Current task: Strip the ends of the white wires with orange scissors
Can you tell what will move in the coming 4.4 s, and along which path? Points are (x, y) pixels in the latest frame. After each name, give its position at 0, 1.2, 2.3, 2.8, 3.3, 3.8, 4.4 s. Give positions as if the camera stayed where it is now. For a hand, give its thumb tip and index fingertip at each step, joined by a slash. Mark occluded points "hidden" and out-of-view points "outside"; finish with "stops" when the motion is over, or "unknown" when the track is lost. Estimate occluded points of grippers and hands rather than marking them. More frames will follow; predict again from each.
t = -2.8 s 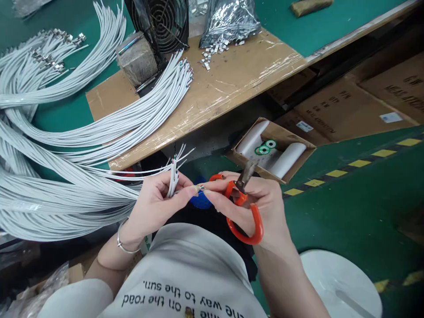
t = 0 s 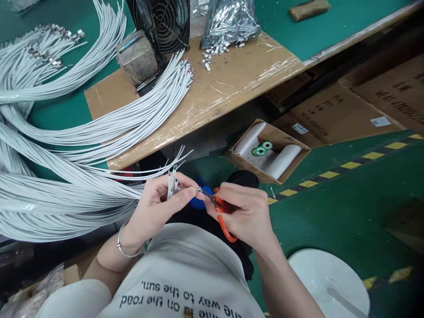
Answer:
orange-handled scissors: (220, 205) (263, 198) (216, 201) (217, 202) (220, 203) (229, 197) (243, 195)
small bunch of white wires: (171, 185) (168, 172) (166, 183) (167, 185) (168, 187) (167, 185) (167, 174)
left hand: (201, 186)/(203, 198) (184, 171)/(180, 173) (191, 179)/(193, 185) (194, 185)/(194, 187) (196, 186)/(196, 192) (193, 183)/(196, 178) (188, 176)/(187, 174)
right hand: (208, 197)/(226, 216) (230, 184)/(233, 197) (203, 195)/(225, 211) (205, 195)/(229, 212) (213, 196)/(238, 212) (213, 185)/(240, 207) (218, 178)/(244, 204)

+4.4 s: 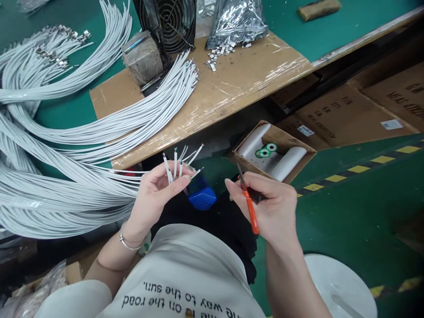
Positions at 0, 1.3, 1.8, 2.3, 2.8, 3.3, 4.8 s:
orange-handled scissors: (248, 197) (253, 185) (256, 187) (240, 208) (240, 199) (271, 183) (292, 185)
small bunch of white wires: (171, 174) (183, 190) (184, 192) (186, 194) (182, 191) (178, 190) (169, 189)
left hand: (192, 177)/(191, 175) (207, 189)/(198, 196) (209, 192)/(200, 200) (212, 198)/(203, 205) (207, 193)/(200, 202) (205, 186)/(207, 193) (198, 188)/(198, 196)
right hand: (222, 180)/(248, 207) (223, 168)/(230, 200) (224, 177)/(220, 188) (224, 195)/(214, 203) (212, 191)/(211, 191) (237, 172)/(239, 191) (263, 167)/(268, 196)

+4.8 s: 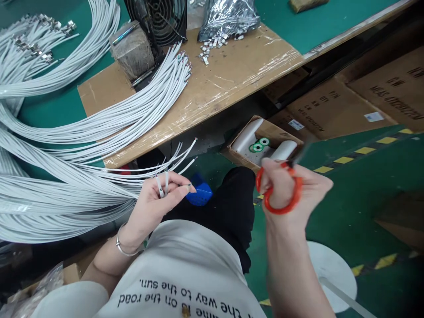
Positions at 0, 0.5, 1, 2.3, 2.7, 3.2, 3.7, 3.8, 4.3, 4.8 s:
orange-handled scissors: (282, 178) (220, 202) (223, 205) (233, 199) (234, 196) (218, 188) (226, 182) (224, 183) (257, 184) (273, 184)
small bunch of white wires: (163, 187) (166, 187) (167, 190) (172, 187) (168, 181) (164, 180) (163, 179) (162, 178) (164, 176) (171, 171)
left hand: (192, 185)/(193, 193) (196, 183)/(195, 189) (199, 189)/(199, 193) (203, 190)/(202, 197) (191, 177)/(192, 201) (187, 177)/(186, 202) (185, 175)/(186, 201) (185, 175)/(185, 201) (183, 170)/(194, 176) (184, 176)/(180, 182)
right hand: (255, 162)/(260, 190) (204, 193)/(229, 209) (209, 196)/(240, 209) (203, 188)/(229, 207) (204, 185)/(204, 190) (188, 184)/(187, 180) (198, 173)/(195, 180) (197, 175)/(196, 187) (228, 168)/(233, 192) (240, 169)/(245, 192)

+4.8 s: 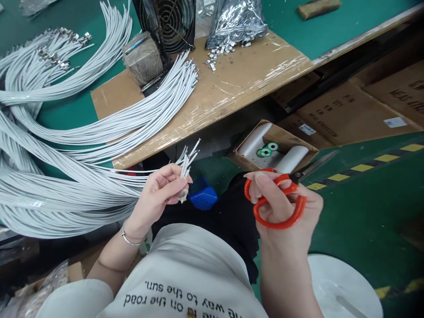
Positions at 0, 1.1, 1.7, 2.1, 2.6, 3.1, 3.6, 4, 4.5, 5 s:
orange-handled scissors: (284, 189) (223, 202) (235, 194) (241, 197) (228, 209) (230, 209) (245, 200) (256, 186) (238, 185) (242, 189)
small bunch of white wires: (179, 173) (178, 181) (183, 188) (181, 182) (178, 187) (179, 189) (183, 187) (189, 189) (192, 187) (192, 191)
left hand: (192, 178)/(187, 184) (198, 184)/(197, 187) (206, 193)/(200, 203) (198, 183)/(204, 194) (206, 192)/(206, 198) (207, 193)/(207, 197) (208, 190)/(213, 196) (209, 190)/(216, 198) (206, 191)/(215, 187) (211, 190)/(205, 202)
right hand: (249, 173)/(254, 197) (207, 191)/(225, 211) (206, 181)/(215, 197) (209, 187)/(226, 203) (213, 200)/(239, 216) (219, 199)/(251, 217) (228, 184)/(255, 215) (219, 178)/(219, 177) (201, 181)/(204, 182) (202, 186)/(210, 193)

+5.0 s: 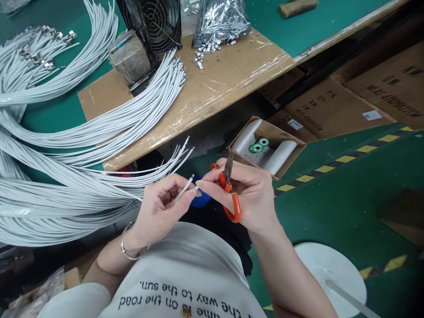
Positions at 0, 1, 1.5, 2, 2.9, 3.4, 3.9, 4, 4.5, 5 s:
orange-handled scissors: (227, 185) (220, 203) (224, 201) (259, 183) (229, 191) (235, 194) (234, 197) (237, 195) (235, 191) (236, 196)
small bunch of white wires: (182, 190) (177, 188) (177, 186) (177, 181) (175, 196) (174, 203) (180, 201) (180, 201) (177, 203) (176, 194)
left hand: (199, 188)/(194, 199) (195, 186)/(196, 193) (194, 184)/(199, 193) (189, 179)/(198, 180) (199, 188)/(196, 200) (203, 191)/(194, 198) (196, 193)/(206, 196) (197, 193)/(205, 194) (199, 193)/(197, 198) (193, 184)/(198, 186)
right hand: (189, 184)/(199, 191) (207, 197)/(231, 210) (208, 186)/(242, 207) (230, 169)/(242, 198) (197, 181)/(202, 192) (207, 186)/(203, 186) (209, 187)/(207, 200) (214, 183)/(210, 191) (204, 184)/(202, 187) (210, 179)/(223, 197)

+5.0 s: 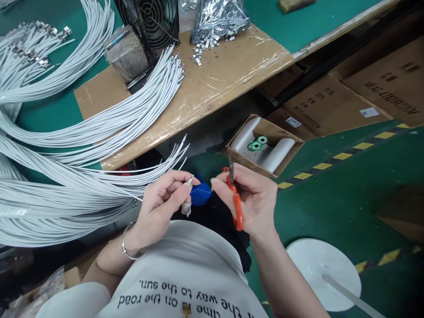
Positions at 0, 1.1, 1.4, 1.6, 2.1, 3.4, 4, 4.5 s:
orange-handled scissors: (235, 193) (215, 201) (215, 202) (215, 201) hidden (288, 184) (278, 186) (217, 175)
small bunch of white wires: hidden hidden hidden hidden hidden (115, 150) (175, 169) (162, 171)
left hand: (191, 182)/(197, 185) (191, 185)/(194, 188) (189, 186)/(193, 188) (189, 187)/(193, 188) (194, 187)/(201, 175) (118, 152)/(119, 159) (197, 179)/(192, 185) (186, 180)/(172, 179)
right hand: (209, 177)/(222, 195) (207, 190)/(229, 212) stops

